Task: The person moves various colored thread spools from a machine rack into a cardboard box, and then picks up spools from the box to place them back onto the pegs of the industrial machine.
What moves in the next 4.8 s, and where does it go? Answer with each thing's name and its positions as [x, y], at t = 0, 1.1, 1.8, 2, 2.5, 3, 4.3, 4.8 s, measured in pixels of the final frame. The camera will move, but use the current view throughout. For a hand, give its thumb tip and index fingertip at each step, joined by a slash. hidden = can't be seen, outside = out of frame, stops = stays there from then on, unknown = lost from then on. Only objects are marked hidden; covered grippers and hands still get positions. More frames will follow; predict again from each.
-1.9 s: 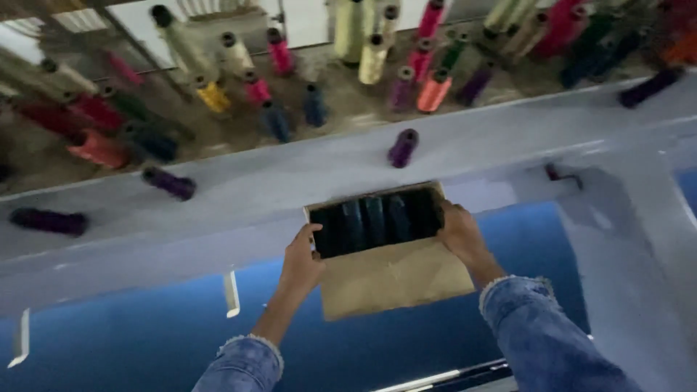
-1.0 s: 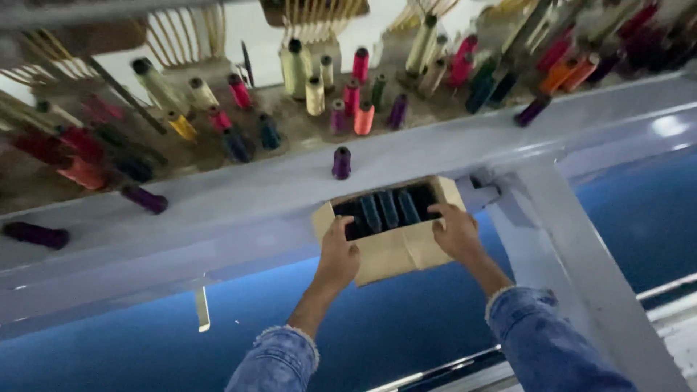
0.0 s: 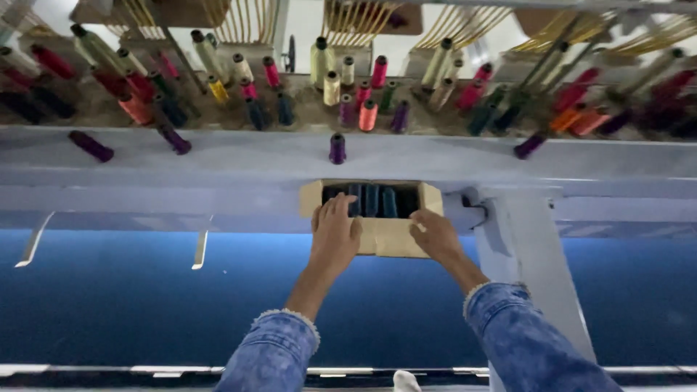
dark teal thread spool: [390, 201] [384, 199] [396, 210] [406, 213] [434, 189] [409, 151] [394, 119] [388, 125]
left hand: [355, 219]/[354, 199] [358, 216]/[357, 206] [418, 217]/[392, 219] [422, 223]/[398, 220] [450, 200]/[423, 195] [411, 145]/[392, 163] [404, 127]/[377, 117] [397, 134]/[377, 119]
right hand: [410, 226]/[411, 215] [376, 216]/[394, 209] [402, 240]/[410, 215] [434, 252]/[432, 205] [443, 247]/[427, 243] [430, 212]/[418, 214] [420, 143]/[414, 136] [391, 135]/[381, 109]

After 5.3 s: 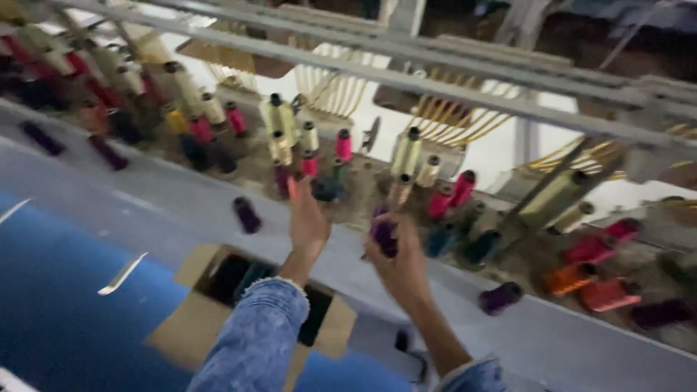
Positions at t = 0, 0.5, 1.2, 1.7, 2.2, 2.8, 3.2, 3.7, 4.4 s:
dark teal thread spool: [323, 189] [339, 199] stops
purple thread spool: [384, 232] [381, 255] [371, 302] [364, 311] [379, 249] [302, 200] [323, 243] [394, 277] [432, 355]
left hand: [337, 196]/[308, 175] [332, 218]/[329, 228] [334, 273]/[342, 294] [327, 253]/[336, 258] [289, 243]/[297, 247] [316, 220]/[325, 215] [323, 229]/[336, 228] [315, 253]/[327, 246] [258, 267]/[272, 266]
right hand: [366, 242]/[377, 217] [364, 264]/[384, 235] [372, 279]/[358, 272] [350, 302]/[359, 290] [399, 257]/[398, 239] [307, 188]/[326, 160] [345, 238]/[347, 245] [424, 262]/[417, 249] [413, 354]/[423, 337]

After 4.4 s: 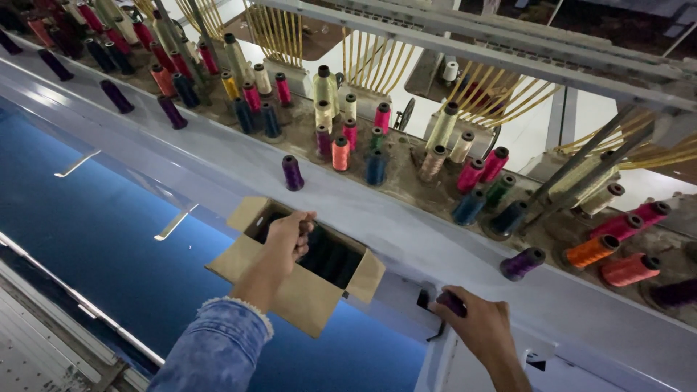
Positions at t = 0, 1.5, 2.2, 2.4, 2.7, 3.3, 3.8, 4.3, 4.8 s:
open cardboard box: [293, 264] [293, 264] [293, 264] [293, 264] [299, 269] [348, 295] stops
purple thread spool: [452, 304] [394, 266] [408, 215] stops
dark teal thread spool: [289, 236] [289, 236] [289, 236] [289, 236] [289, 236] [289, 236] [289, 236] [289, 236] [342, 258]
left hand: [303, 214]/[315, 215] [399, 237]/[367, 248] [356, 294]/[337, 265] [345, 296]/[339, 266] [349, 304]/[361, 294] [405, 322]/[409, 324] [396, 244]/[386, 247] [350, 214]/[351, 222] [342, 271]/[328, 269]
right hand: [434, 301]/[444, 291] [379, 268]/[385, 270] [398, 218]/[412, 197] [419, 245]/[427, 213] [387, 290]/[392, 287] [420, 297]/[429, 295] [416, 297]/[427, 299] [411, 296]/[426, 297] [408, 296]/[425, 297]

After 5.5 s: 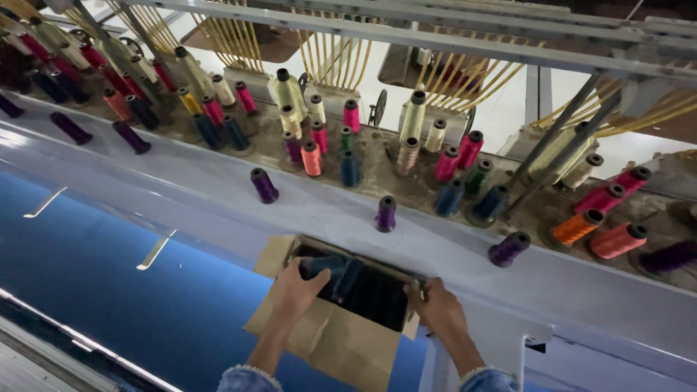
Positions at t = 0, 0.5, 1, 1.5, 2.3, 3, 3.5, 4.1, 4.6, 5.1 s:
open cardboard box: [338, 305] [329, 287] stops
dark teal thread spool: [323, 269] [385, 317] [522, 318] outside [689, 391] [644, 350] [654, 360] [651, 354] [634, 345] [627, 294]
left hand: [329, 271]/[298, 257] [387, 278]/[378, 293] [517, 287]/[490, 283] [663, 356]/[646, 342] outside/[649, 364] [572, 353]/[600, 334] [566, 372]/[620, 373] [585, 369]/[611, 342] [576, 316]/[575, 321] [575, 271]/[605, 303]
right hand: [406, 285]/[424, 299] [417, 271]/[384, 275] [527, 351]/[512, 364] outside outside/[659, 375] [625, 362]/[616, 355] [620, 352]/[620, 365] [636, 375]/[634, 384] outside outside

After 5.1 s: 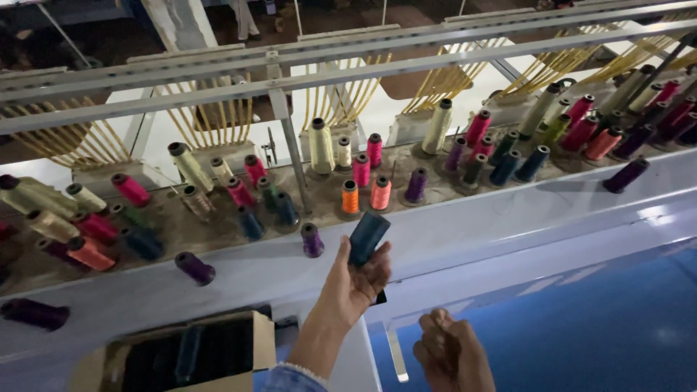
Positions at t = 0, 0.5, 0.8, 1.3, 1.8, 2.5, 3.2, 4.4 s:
dark teal thread spool: [367, 237] [388, 225] [389, 197] [391, 190] [400, 179] [412, 186] stops
purple thread spool: [416, 184] [416, 184] [413, 185] [442, 191] [455, 219] [470, 251] [444, 288] [434, 149]
left hand: [344, 235]/[380, 246] [390, 213]/[369, 219] [402, 196]/[378, 190] [403, 193]/[384, 178] [411, 180]/[387, 172] [400, 239]/[411, 246] [415, 234]/[425, 238] [415, 185]/[408, 179]
right hand: [436, 312]/[442, 325] [426, 227]/[424, 220] [411, 205]/[406, 184] [435, 217]/[438, 189] [442, 236]/[448, 217] [458, 259]/[460, 243] [429, 297]/[437, 269] [418, 150]/[440, 127]

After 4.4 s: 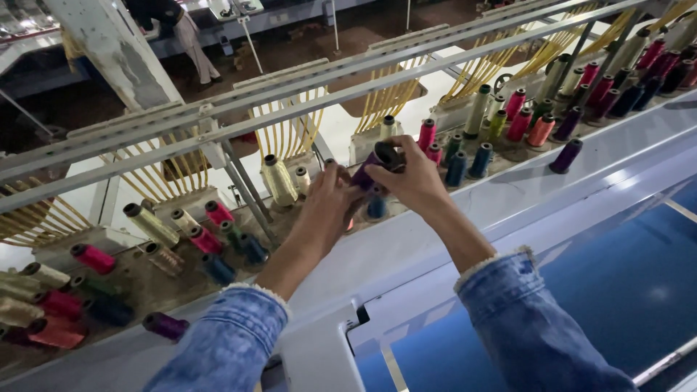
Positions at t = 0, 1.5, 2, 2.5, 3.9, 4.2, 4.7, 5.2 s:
open cardboard box: [191, 371] [191, 371] [191, 371] [191, 371] [191, 371] [191, 371] [191, 371] outside
purple thread spool: [374, 169] [456, 264] [448, 317] [467, 342] [355, 310] [363, 321] [378, 248] [368, 250]
left hand: [369, 204]/[363, 198] [334, 243]/[343, 248] [308, 272]/[318, 273] [293, 279]/[303, 278] [342, 286]/[337, 304] [323, 285]/[322, 298] [256, 339]/[259, 326] outside
right hand: [362, 172]/[380, 146] [465, 236]/[443, 235] [430, 323]/[440, 310] [450, 345]/[464, 349] [345, 331]/[344, 303] [354, 338]/[348, 309] [374, 252]/[378, 226] [262, 375]/[269, 355]

